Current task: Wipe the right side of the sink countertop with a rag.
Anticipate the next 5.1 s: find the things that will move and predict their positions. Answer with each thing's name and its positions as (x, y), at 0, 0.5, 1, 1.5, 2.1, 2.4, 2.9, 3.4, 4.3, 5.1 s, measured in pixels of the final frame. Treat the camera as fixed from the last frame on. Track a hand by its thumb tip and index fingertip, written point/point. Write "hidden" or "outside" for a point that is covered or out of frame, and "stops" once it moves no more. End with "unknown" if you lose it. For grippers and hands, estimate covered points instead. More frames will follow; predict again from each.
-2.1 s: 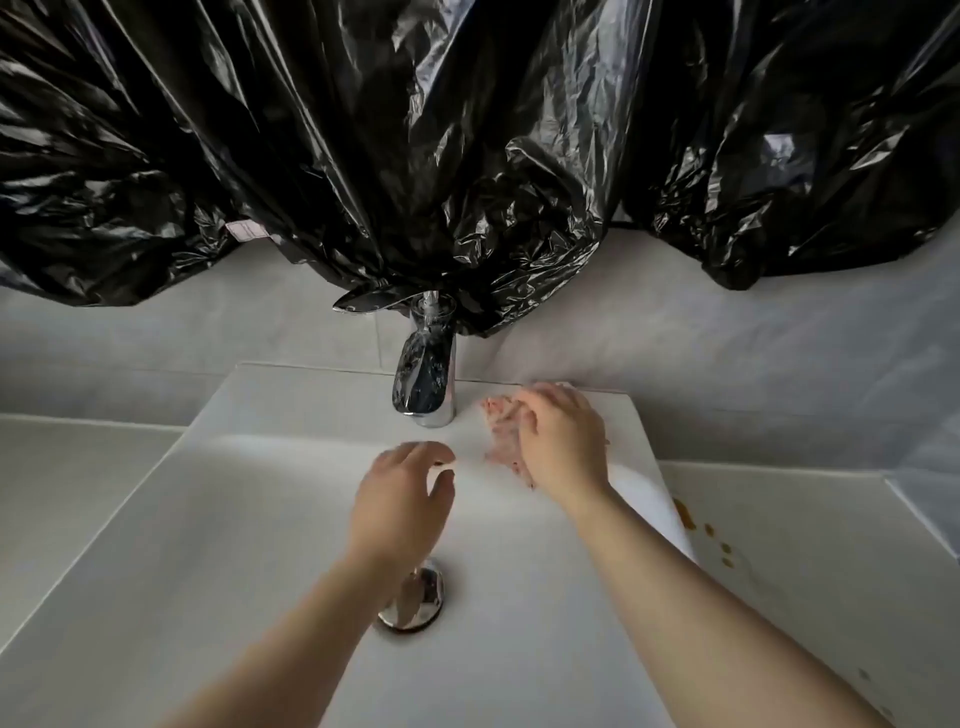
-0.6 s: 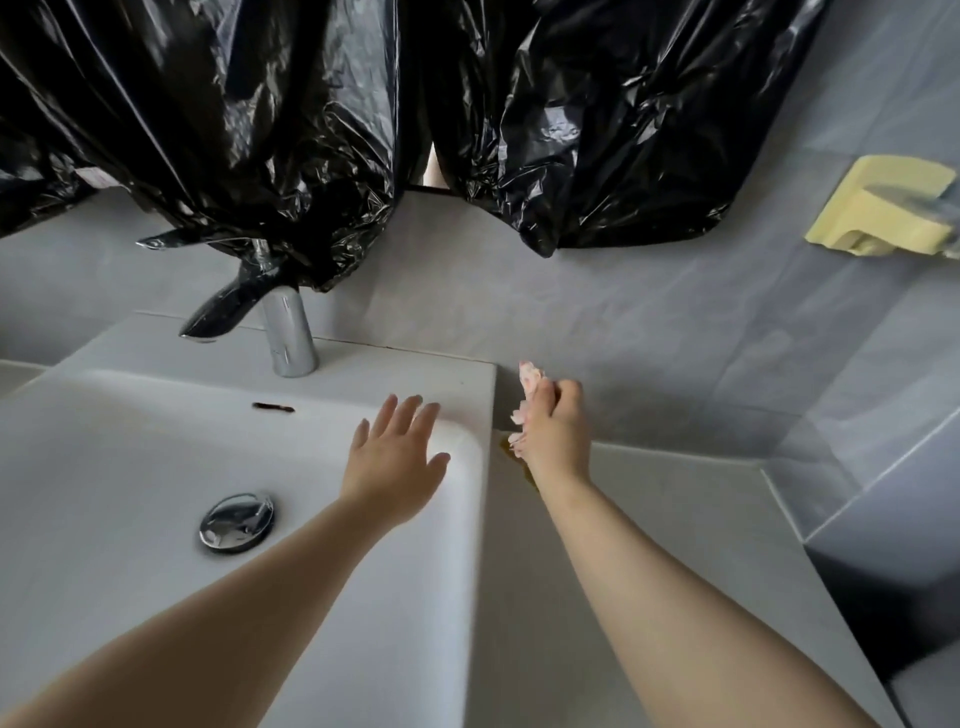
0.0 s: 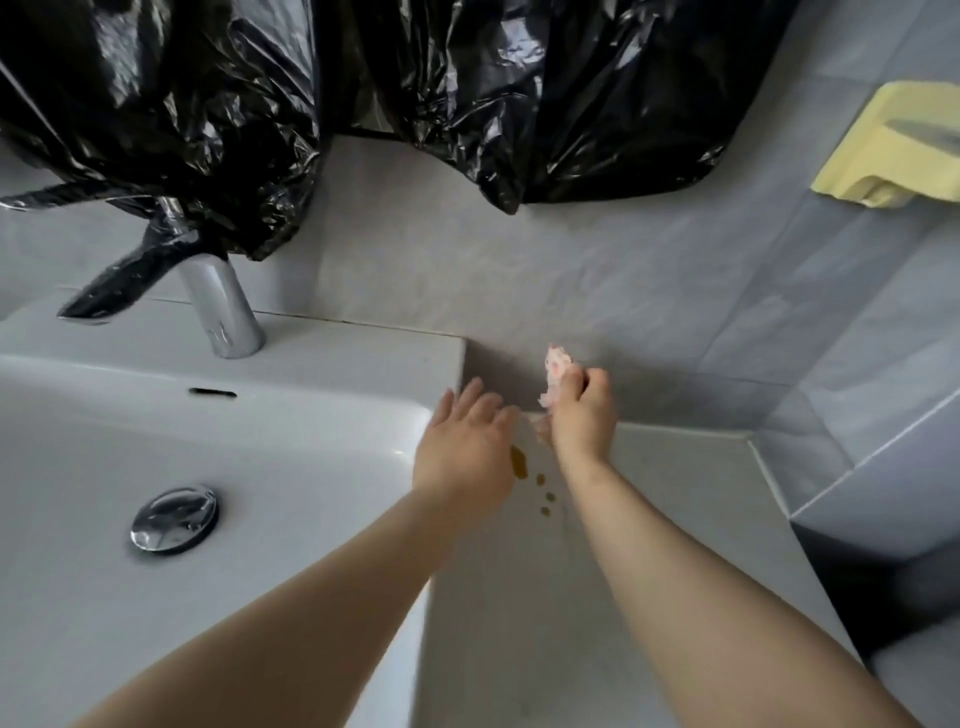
pink patterned rag: (558, 383) (664, 503) (493, 427) (614, 442) (702, 459) (550, 441) (629, 448) (593, 470) (602, 501) (494, 431)
left hand: (498, 433)/(511, 394) (522, 533)/(478, 513) (511, 538)/(472, 515) (512, 537)/(470, 513) (513, 535)/(468, 509) (506, 536)/(463, 514) (502, 538)/(464, 520) (495, 541)/(464, 526) (511, 577)/(461, 574) (495, 594)/(462, 564)
right hand: (580, 371)/(567, 383) (628, 501)/(632, 483) (464, 437)/(460, 412) (578, 451)/(576, 420) (658, 453)/(667, 427) (510, 448)/(509, 413) (593, 457)/(592, 422) (547, 479)/(551, 439) (563, 514)/(566, 468) (460, 430)/(461, 407)

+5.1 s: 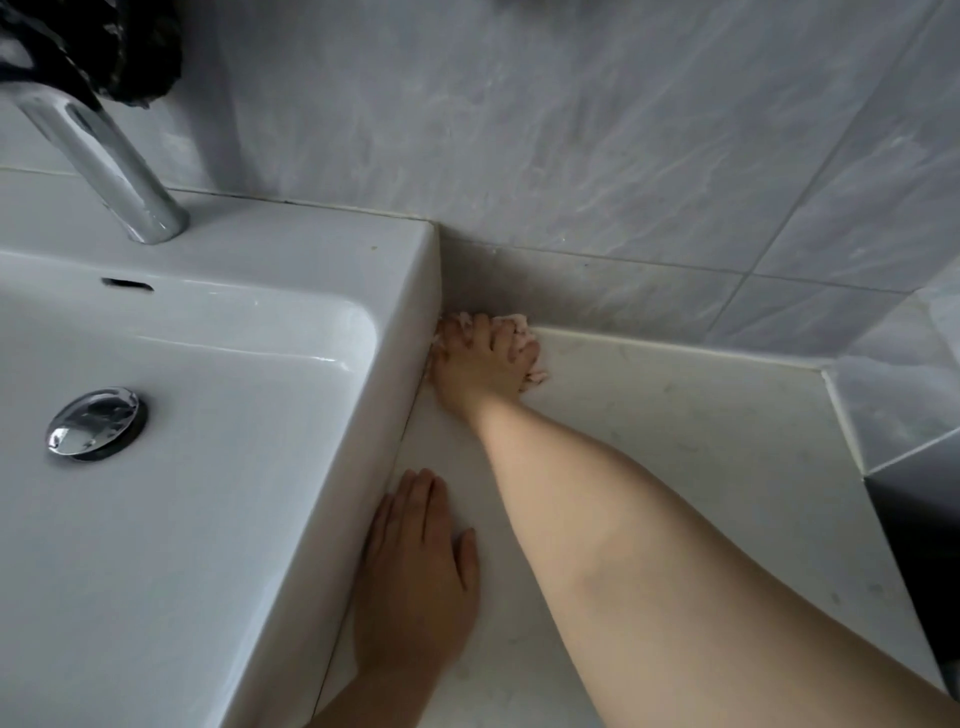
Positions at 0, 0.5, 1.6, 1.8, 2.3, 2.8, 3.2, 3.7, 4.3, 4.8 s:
pink patterned rag: (487, 347) (641, 395) (815, 629) (795, 629) (715, 592) (760, 661) (756, 623) (652, 515) (604, 567) (668, 724)
left hand: (455, 534)/(427, 496) (461, 532)/(428, 500) (477, 579)/(434, 544) (472, 616)/(433, 574) (471, 614)/(432, 564) (477, 624)/(434, 557) (475, 625)/(434, 562) (477, 627)/(437, 562) (478, 624)/(436, 563) (464, 689)/(448, 546)
right hand: (444, 344)/(451, 317) (598, 408)/(599, 367) (747, 636)/(739, 561) (717, 629)/(721, 565) (628, 648)/(632, 564) (682, 691)/(686, 607) (667, 646)/(677, 564) (574, 549)/(578, 483) (560, 622)/(548, 551) outside/(591, 699)

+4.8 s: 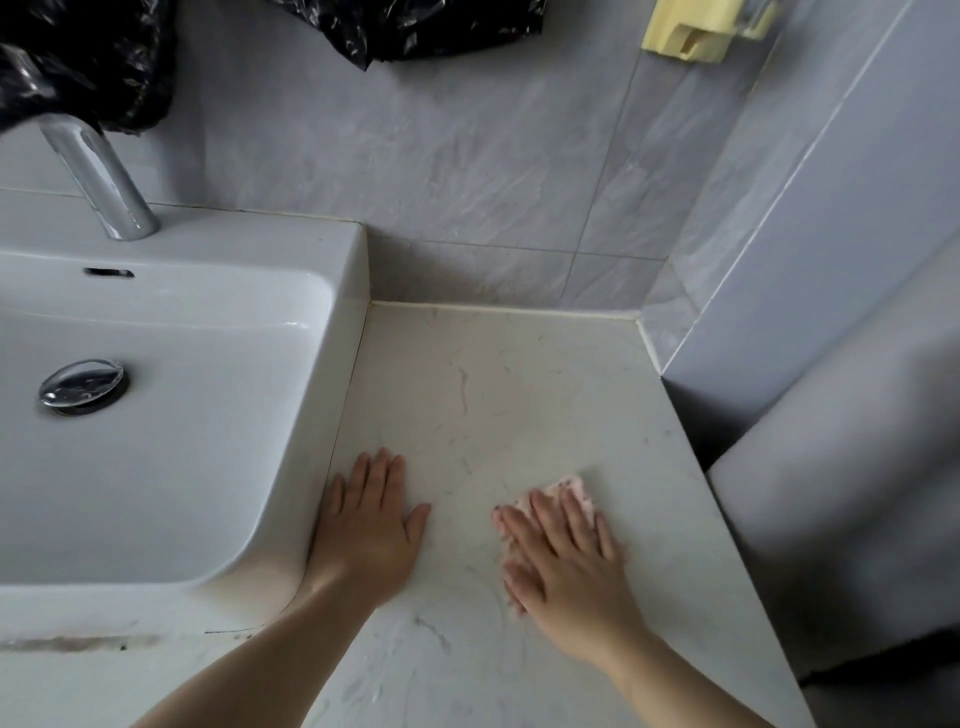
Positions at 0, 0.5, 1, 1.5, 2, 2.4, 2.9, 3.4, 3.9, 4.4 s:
pink patterned rag: (552, 522) (592, 580) (659, 518) (612, 489) (573, 483) (520, 524) (471, 468) (380, 467) (567, 504) (595, 547)
left hand: (418, 505)/(395, 442) (415, 575)/(392, 498) (420, 564)/(388, 504) (408, 559)/(366, 523) (411, 569)/(378, 505) (334, 702)/(336, 610) (340, 703)/(338, 613) (338, 705)/(335, 615) (333, 688)/(327, 606) (338, 677)/(328, 637)
right hand: (510, 579)/(505, 527) (552, 593)/(547, 539) (616, 548)/(603, 490) (570, 504)/(567, 456) (530, 511)/(528, 454) (478, 569)/(472, 509) (418, 485)/(425, 436) (333, 486)/(341, 442) (489, 505)/(501, 458) (546, 554)/(553, 501)

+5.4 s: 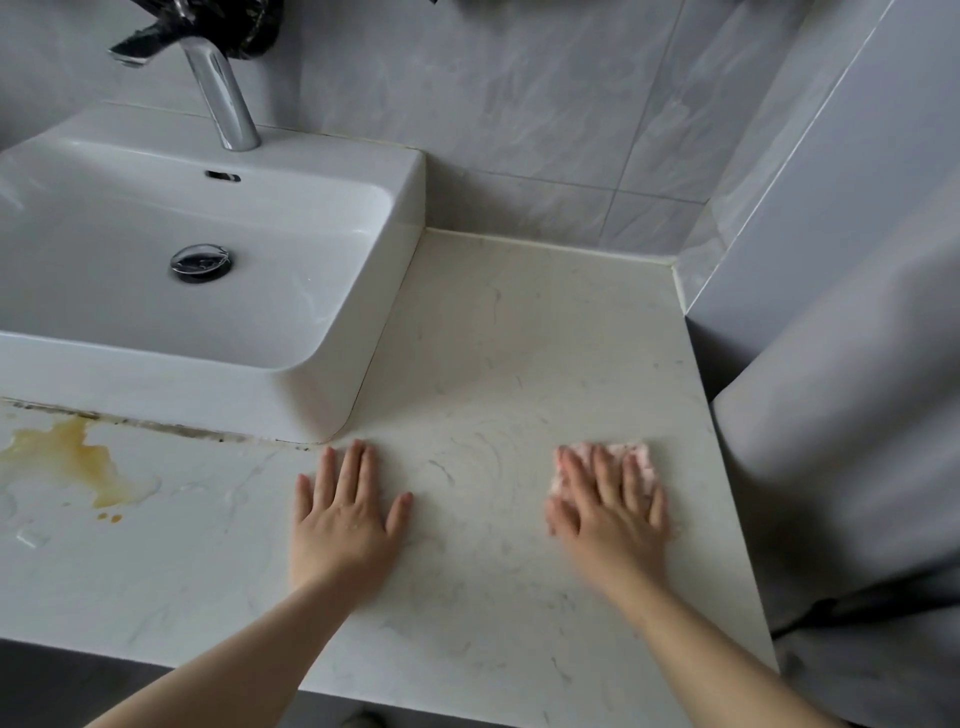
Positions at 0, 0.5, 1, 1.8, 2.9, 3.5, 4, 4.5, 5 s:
pink patterned rag: (605, 477) (625, 536) (688, 617) (566, 569) (554, 504) (429, 506) (387, 443) (429, 483) (399, 547)
left hand: (403, 481)/(362, 430) (406, 486)/(375, 434) (413, 518)/(388, 451) (382, 537)/(376, 487) (303, 549)/(296, 478) (296, 549)/(297, 477) (301, 553)/(282, 469) (299, 547)/(279, 470) (294, 537)/(283, 481)
right hand: (551, 499)/(558, 448) (580, 564)/(578, 513) (633, 639)/(628, 593) (511, 627)/(522, 557) (485, 499)/(517, 450) (377, 557)/(399, 490) (326, 465)/(353, 424) (359, 537)/(382, 483) (338, 606)/(357, 531)

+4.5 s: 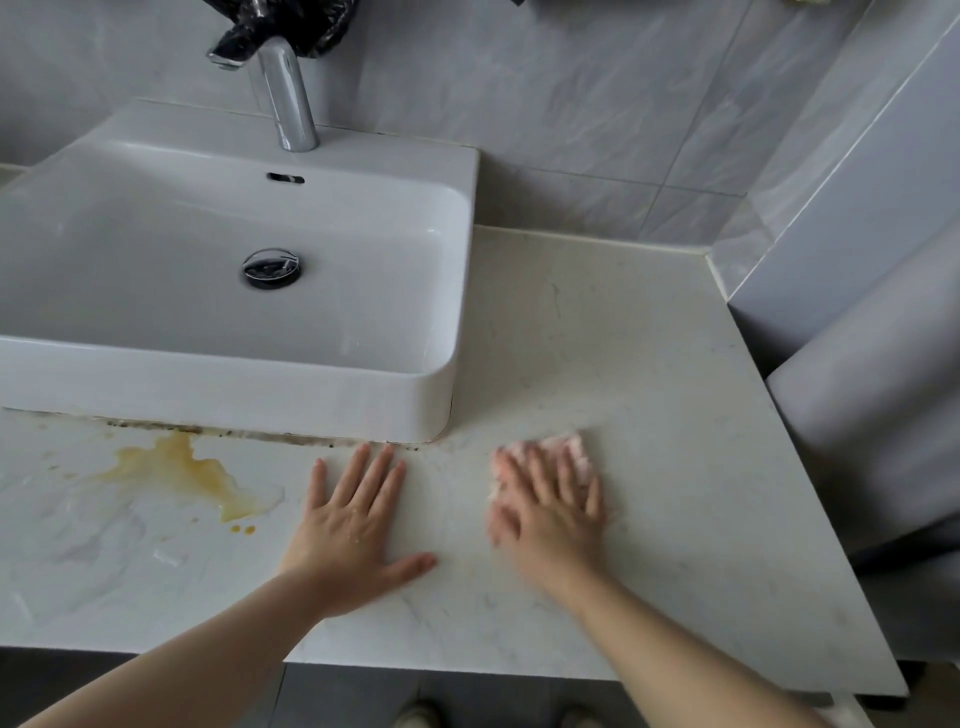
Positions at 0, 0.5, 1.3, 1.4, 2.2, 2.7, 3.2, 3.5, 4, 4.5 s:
pink patterned rag: (543, 473) (528, 534) (627, 519) (670, 520) (516, 536) (572, 547) (683, 552) (690, 568) (651, 543) (503, 519)
left hand: (428, 543)/(383, 472) (425, 533)/(388, 482) (416, 523)/(387, 487) (417, 523)/(389, 484) (412, 520)/(385, 486) (415, 520)/(392, 487) (492, 556)/(464, 511) (505, 550)/(465, 505) (493, 554)/(460, 499) (372, 572)/(366, 451)
right hand: (489, 528)/(491, 476) (482, 593)/(481, 523) (582, 530)/(585, 489) (615, 513)/(629, 471) (501, 571)/(499, 517) (530, 576)/(531, 529) (660, 571)/(661, 524) (639, 591)/(640, 543) (591, 595)/(589, 535) (450, 561)/(463, 505)

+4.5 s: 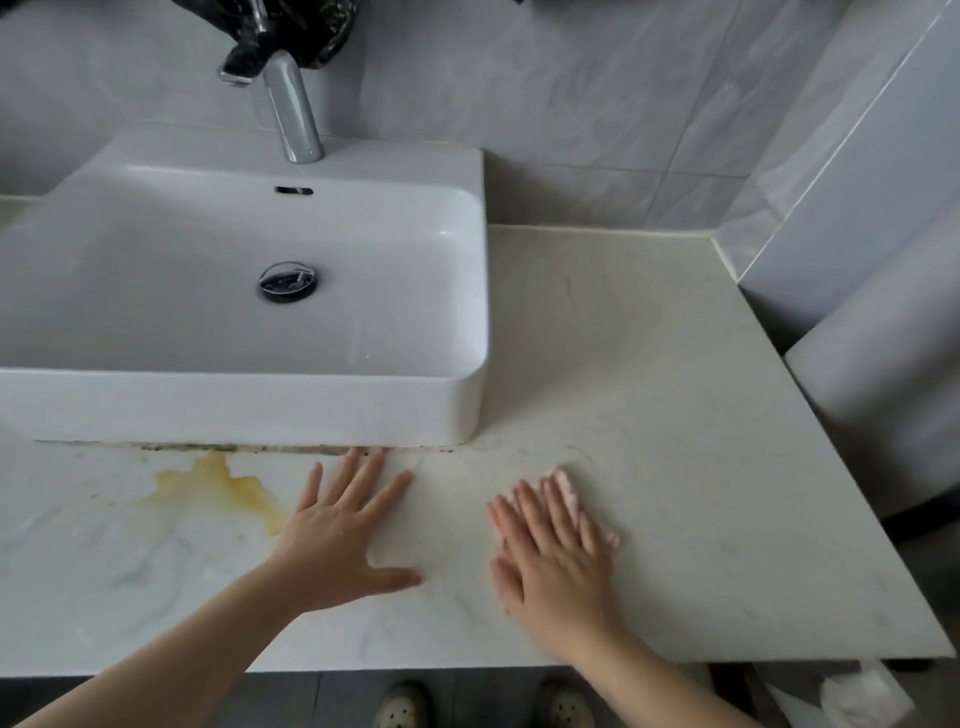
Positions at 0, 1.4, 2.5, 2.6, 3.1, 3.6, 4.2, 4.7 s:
pink patterned rag: (546, 513) (450, 526) (473, 531) (555, 516) (488, 525) (516, 520) (438, 489) (451, 492)
left hand: (427, 575)/(405, 456) (372, 652)/(370, 502) (378, 653)/(367, 471) (375, 651)/(369, 468) (304, 628)/(334, 473) (284, 617)/(318, 464) (265, 611)/(308, 460) (272, 607)/(307, 446)
right hand: (499, 559)/(504, 503) (389, 564)/(408, 516) (443, 570)/(446, 517) (506, 542)/(512, 492) (450, 543)/(474, 499) (469, 508)/(506, 463) (373, 485)/(417, 454) (373, 494)/(412, 458)

